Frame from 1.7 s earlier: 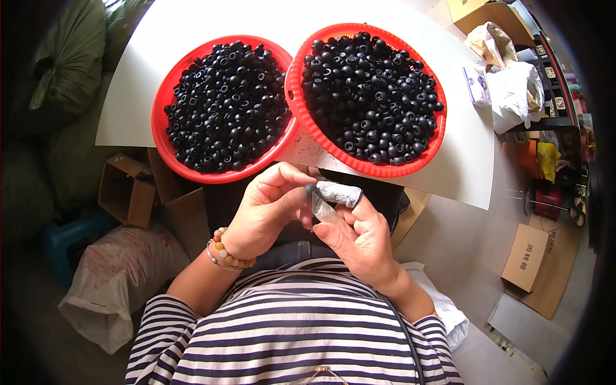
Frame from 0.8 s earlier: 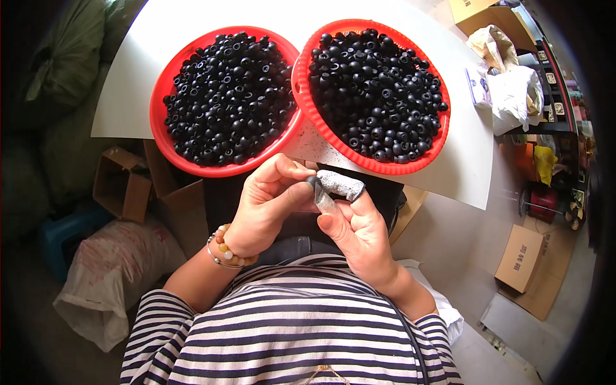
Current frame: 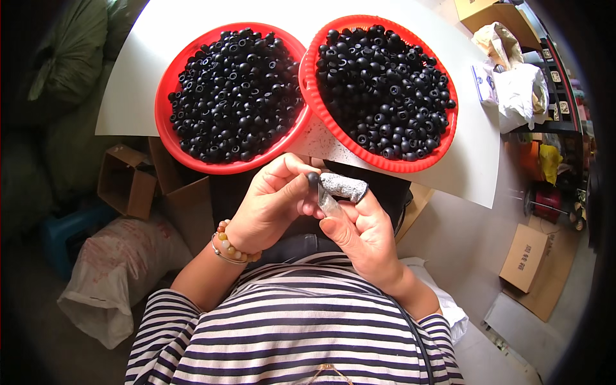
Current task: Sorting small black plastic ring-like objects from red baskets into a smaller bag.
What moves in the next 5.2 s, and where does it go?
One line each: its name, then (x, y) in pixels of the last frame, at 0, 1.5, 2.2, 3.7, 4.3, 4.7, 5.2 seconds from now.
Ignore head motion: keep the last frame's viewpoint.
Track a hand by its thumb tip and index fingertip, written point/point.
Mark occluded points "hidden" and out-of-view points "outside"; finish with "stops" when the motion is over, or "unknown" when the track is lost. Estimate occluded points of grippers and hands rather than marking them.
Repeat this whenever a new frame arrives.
small metal blade with taped handle: (327, 202) (342, 178) (331, 204) (317, 217) (330, 203) (367, 206) (349, 197)
black plastic bead: (313, 179) (332, 209) hidden hidden hidden hidden hidden
black plastic bead: hidden hidden hidden (383, 134) (335, 156) (325, 165) (332, 172)
left hand: (300, 177)/(311, 174) (324, 204)/(327, 203) (261, 111)/(266, 101) (384, 144)/(384, 131) (337, 164)/(333, 142) (316, 166)/(326, 155) (324, 174)/(333, 160)
right hand: (328, 224)/(324, 183) (344, 193)/(336, 172) (326, 209)/(325, 198) (313, 224)/(320, 219) (335, 213)/(326, 196) (373, 225)/(372, 168) (355, 218)/(350, 172)

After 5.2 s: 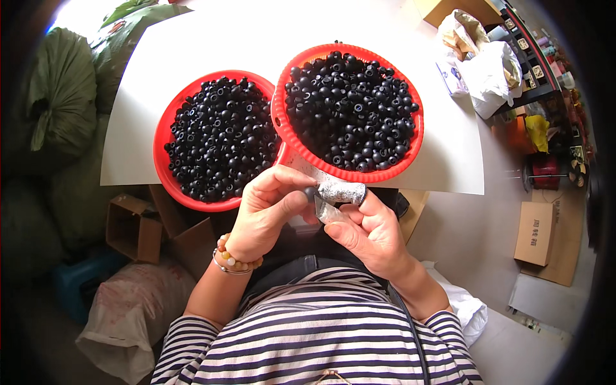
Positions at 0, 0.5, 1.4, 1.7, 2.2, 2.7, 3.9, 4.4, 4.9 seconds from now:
left hand: (303, 196)/(309, 183) (308, 198)/(313, 182) (310, 195)/(313, 185) (312, 198)/(310, 190) (311, 197)/(311, 190) (309, 198)/(308, 190) (299, 186)/(309, 192) (300, 191)/(303, 192) (297, 181)/(304, 188)

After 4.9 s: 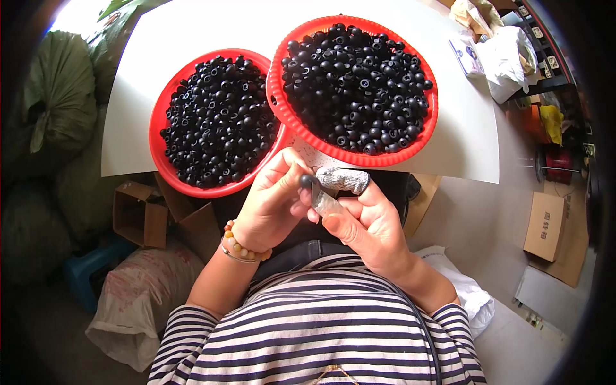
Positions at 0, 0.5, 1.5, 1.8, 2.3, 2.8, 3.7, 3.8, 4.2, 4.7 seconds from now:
small metal blade with taped handle: (324, 202) (323, 209) (325, 214) (324, 216) (324, 218) (343, 187) (327, 220) (331, 215) (327, 205) (320, 213)
black plastic bead: (306, 181) (311, 191) (313, 198) (312, 200) (311, 202) (317, 204) (235, 141) (212, 122) hidden hidden
left hand: (295, 166)/(303, 173) (304, 175)/(308, 182) (306, 182)/(305, 191) (305, 183)/(303, 194) (306, 184)/(305, 194) (312, 187)/(311, 197) (221, 132)/(233, 136) (200, 122)/(211, 115) (305, 122)/(304, 106) (356, 124)/(350, 110)
right hand: (332, 221)/(325, 177) (327, 226)/(322, 182) (332, 231)/(321, 187) (332, 233)/(319, 191) (334, 232)/(319, 194) (356, 203)/(340, 167) (321, 235)/(315, 207) (321, 226)/(318, 205) (322, 210)/(331, 218) (321, 218)/(328, 225)

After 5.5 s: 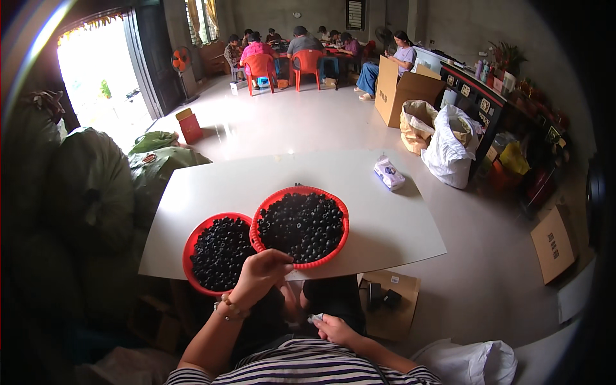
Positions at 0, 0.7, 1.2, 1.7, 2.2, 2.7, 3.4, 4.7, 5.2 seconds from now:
small metal blade with taped handle: (314, 321) (309, 303) (290, 287) (281, 277) (283, 274) (284, 272) (278, 275) (279, 263) (278, 267)
black plastic bead: (288, 266) (285, 299) (273, 281) (274, 272) (274, 270) (278, 272) (271, 269) (273, 280) (274, 285)
left hand: (290, 268)/(291, 261) (277, 297)/(284, 292) (267, 282)/(277, 276) (269, 275)/(275, 267) (271, 273)/(275, 264) (277, 277)/(277, 268) (267, 271)/(268, 265) (268, 278)/(272, 279) (269, 283)/(273, 282)
right hand: (316, 320)/(314, 326) (316, 304)/(304, 302) (292, 289)/(288, 279) (282, 281)/(282, 267) (284, 278)/(283, 266) (287, 275)/(283, 267) (279, 279)/(277, 268) (283, 262)/(278, 262) (274, 271)/(273, 265)

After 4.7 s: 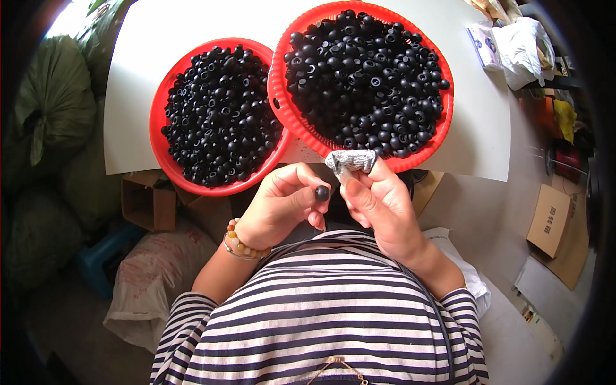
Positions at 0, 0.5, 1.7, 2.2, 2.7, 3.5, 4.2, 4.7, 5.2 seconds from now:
small metal blade with taped handle: (344, 175) (337, 179) (330, 210) (332, 204) (330, 212) (331, 205) (333, 192) (329, 185) (323, 203)
black plastic bead: (321, 193) (323, 205) (313, 197) (316, 196) (314, 197) (317, 195) (315, 194) (316, 206) (223, 133)
left hand: (313, 191)/(317, 191) (314, 200)/(321, 196) (299, 184)/(306, 189) (302, 184)/(312, 189) (302, 179)/(311, 190) (304, 183)/(314, 186) (305, 180)/(313, 192) (309, 189)/(322, 201) (213, 131)/(219, 131)
right hand: (356, 183)/(338, 166) (331, 192)/(324, 167) (340, 223)/(322, 186) (343, 220)/(325, 185) (341, 227)/(325, 188) (343, 218)/(323, 181) (347, 202)/(323, 179) (328, 200)/(315, 183) (319, 217)/(309, 195)

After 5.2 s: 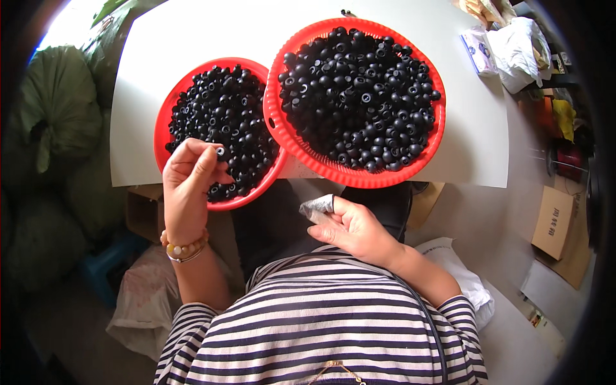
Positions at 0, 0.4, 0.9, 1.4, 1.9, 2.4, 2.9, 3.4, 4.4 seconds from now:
small metal blade with taped handle: (319, 218) (322, 218) (328, 216) (327, 217) (339, 200) (342, 227) (323, 227) (324, 226) (318, 225)
black plastic bead: hidden hidden hidden (354, 139) (291, 176) (294, 201) (312, 210) (311, 210) (307, 205)
left hand: (212, 150)/(218, 150) (243, 138)/(239, 133) (354, 149)/(358, 135) (354, 147)/(348, 136) (285, 176)/(297, 165) (281, 202)/(294, 185) (303, 211)/(308, 198) (305, 215)/(307, 204) (296, 205)/(303, 195)
right hand: (314, 230)/(306, 210) (315, 231)/(310, 213) (318, 229)/(327, 220) (321, 228)/(327, 220) (342, 211)/(328, 193) (345, 241)/(334, 199) (327, 242)/(326, 199) (329, 241)/(322, 205) (325, 242)/(318, 202)

